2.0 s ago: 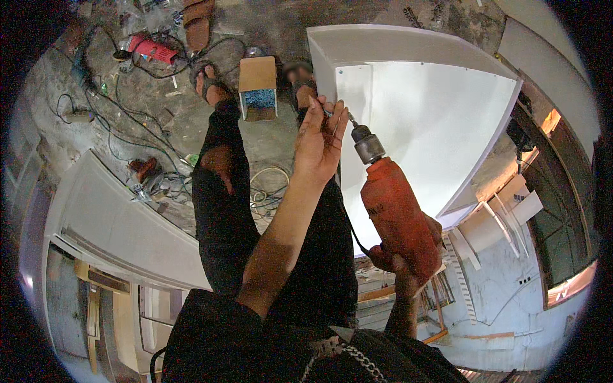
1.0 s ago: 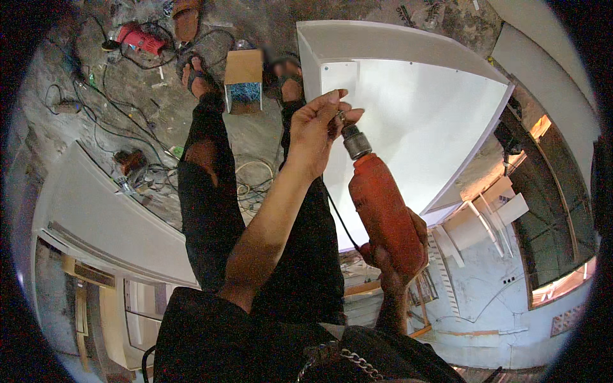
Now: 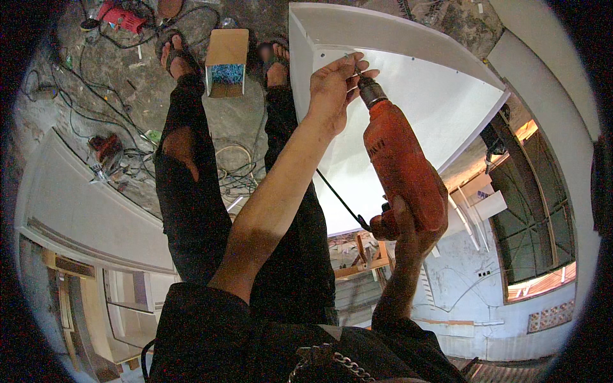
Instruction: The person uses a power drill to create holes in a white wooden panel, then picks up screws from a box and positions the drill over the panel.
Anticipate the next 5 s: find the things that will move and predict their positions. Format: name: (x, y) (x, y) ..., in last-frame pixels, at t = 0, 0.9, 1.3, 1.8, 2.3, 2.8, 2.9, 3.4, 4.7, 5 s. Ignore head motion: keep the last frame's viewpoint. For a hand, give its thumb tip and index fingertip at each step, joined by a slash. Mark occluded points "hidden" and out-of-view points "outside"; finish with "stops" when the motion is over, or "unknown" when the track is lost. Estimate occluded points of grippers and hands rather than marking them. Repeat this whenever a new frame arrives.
orange power drill: (399, 161) (406, 158) (403, 156) (408, 156) (413, 158) (415, 155) stops
right hand: (394, 198)/(424, 176) (397, 197)/(438, 166) (398, 197)/(436, 166) (401, 199)/(442, 164) (404, 198)/(445, 175) (407, 197)/(445, 176) (408, 196)/(446, 171) (413, 194)/(453, 166) (419, 192)/(455, 169) (412, 192)/(450, 167)

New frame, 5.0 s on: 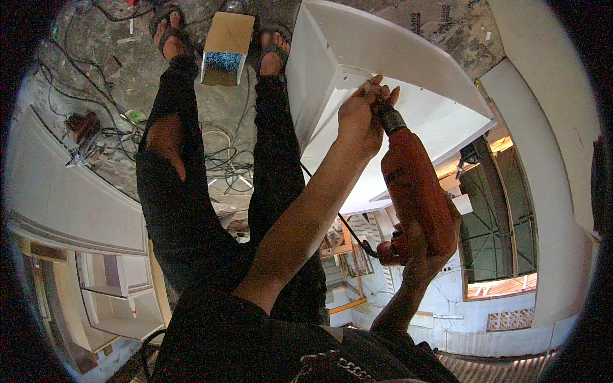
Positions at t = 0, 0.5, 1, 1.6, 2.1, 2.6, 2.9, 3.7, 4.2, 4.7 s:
orange power drill: (413, 186) (414, 185) (417, 181) (418, 172) (418, 171) (414, 168) (412, 165) (412, 161) (412, 158) (413, 156)
left hand: (371, 83)/(381, 78) (375, 86)/(381, 77) (370, 82)/(381, 78) (362, 85)/(375, 81) (347, 92)/(334, 64) stops
right hand: (408, 223)/(437, 200) (411, 217)/(439, 194) (413, 215)/(442, 193) (413, 208)/(442, 185) (413, 207)/(441, 185) (404, 201)/(432, 179) (402, 199)/(432, 173) (403, 193)/(436, 167) (409, 190)/(437, 164) (409, 188)/(436, 161)

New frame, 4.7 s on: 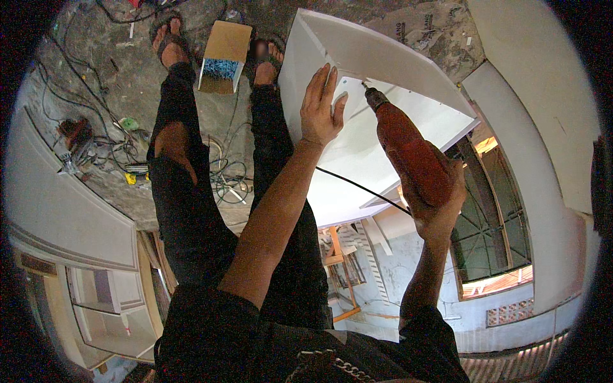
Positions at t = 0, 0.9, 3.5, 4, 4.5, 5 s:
orange power drill: (409, 148) (407, 151) (280, 289) (278, 360) (283, 364) (263, 361)
left hand: (346, 95)/(335, 69) (354, 99)/(336, 70) (245, 225)/(248, 204) (256, 345)/(267, 329) (297, 364)/(305, 357) (240, 377)/(244, 368)
right hand: (407, 178)/(430, 151) (405, 180)/(429, 151) (268, 302)/(286, 285) (260, 362)/(283, 352) (264, 360)/(292, 357) (257, 359)/(277, 358)

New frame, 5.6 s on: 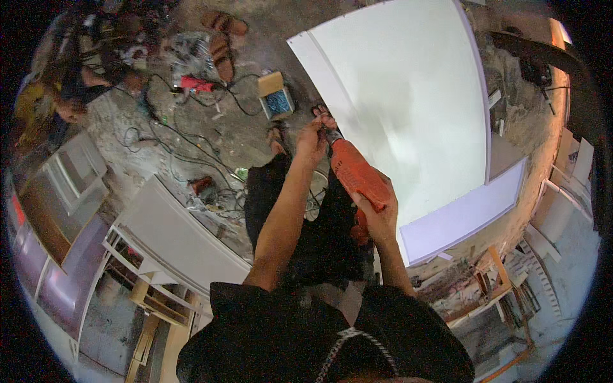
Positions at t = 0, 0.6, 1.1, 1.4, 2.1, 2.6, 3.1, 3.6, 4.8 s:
orange power drill: (356, 173) (360, 140) (360, 140) (360, 140) (352, 135) (353, 134) (356, 133) (354, 130) (351, 126)
left hand: (316, 116)/(325, 115) (330, 104)/(338, 100) (333, 108)/(339, 102) (334, 109)/(338, 105) (333, 108)/(338, 103) (333, 106)/(338, 99) (334, 105)/(338, 99) stops
right hand: (352, 197)/(369, 174) (355, 155)/(376, 141) (356, 160)/(375, 136) (355, 163)/(374, 136) (346, 155)/(364, 132) (346, 149)/(368, 129) (349, 148)/(372, 130) (347, 145)/(371, 126) (349, 140)/(363, 119)

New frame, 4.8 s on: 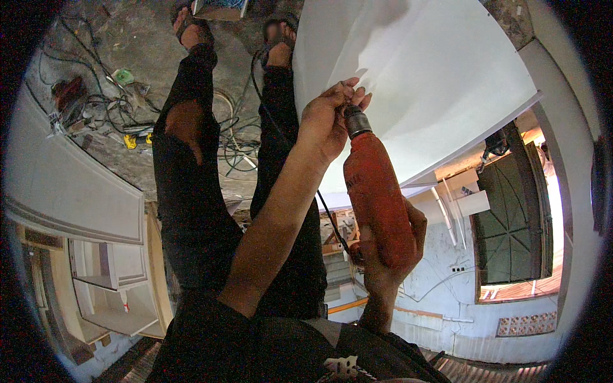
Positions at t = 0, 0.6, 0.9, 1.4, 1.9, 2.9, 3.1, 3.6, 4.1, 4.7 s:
orange power drill: (375, 193) (372, 193) (371, 191) (369, 187) (363, 182) (368, 169) (363, 168) (364, 170) (368, 169) (373, 170)
small blue screw: (347, 100) (344, 89) (344, 87) (339, 84) (336, 82) (333, 79) (329, 80) (330, 81) (329, 83) (333, 90)
left hand: (344, 90)/(352, 86) (343, 87)/(352, 82) (336, 84)/(355, 83) (330, 105)/(364, 112) (336, 104)/(330, 83) stops
right hand: (365, 227)/(401, 203) (360, 225)/(398, 204) (357, 225)/(396, 203) (354, 220)/(392, 200) (351, 209)/(386, 193) (360, 202)/(392, 176) (359, 205)/(390, 173) (362, 208)/(391, 171) (370, 209)/(396, 167) (381, 206)/(403, 158)

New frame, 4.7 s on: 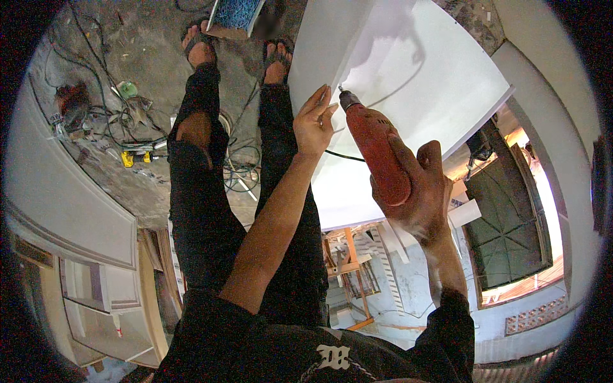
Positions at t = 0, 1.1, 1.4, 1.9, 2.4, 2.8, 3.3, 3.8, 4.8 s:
orange power drill: (376, 149) (430, 207) (434, 234) (432, 248) (326, 246) (184, 165) (172, 81) (163, 70) (103, 152)
left hand: (334, 106)/(333, 89) (335, 101)/(328, 87) (337, 84)/(329, 80) (329, 86)/(306, 76) (236, 85)/(230, 87) (136, 98)/(180, 71) (142, 54)/(157, 46) (143, 53)/(155, 50) (120, 228)/(119, 221)
right hand: (386, 182)/(400, 135) (395, 226)/(416, 197) (383, 239)/(399, 221) (349, 244)/(371, 224) (302, 217)/(329, 195) (199, 187)/(217, 151) (263, 211)/(271, 195) (437, 72)/(447, 70) (286, 212)/(292, 204)

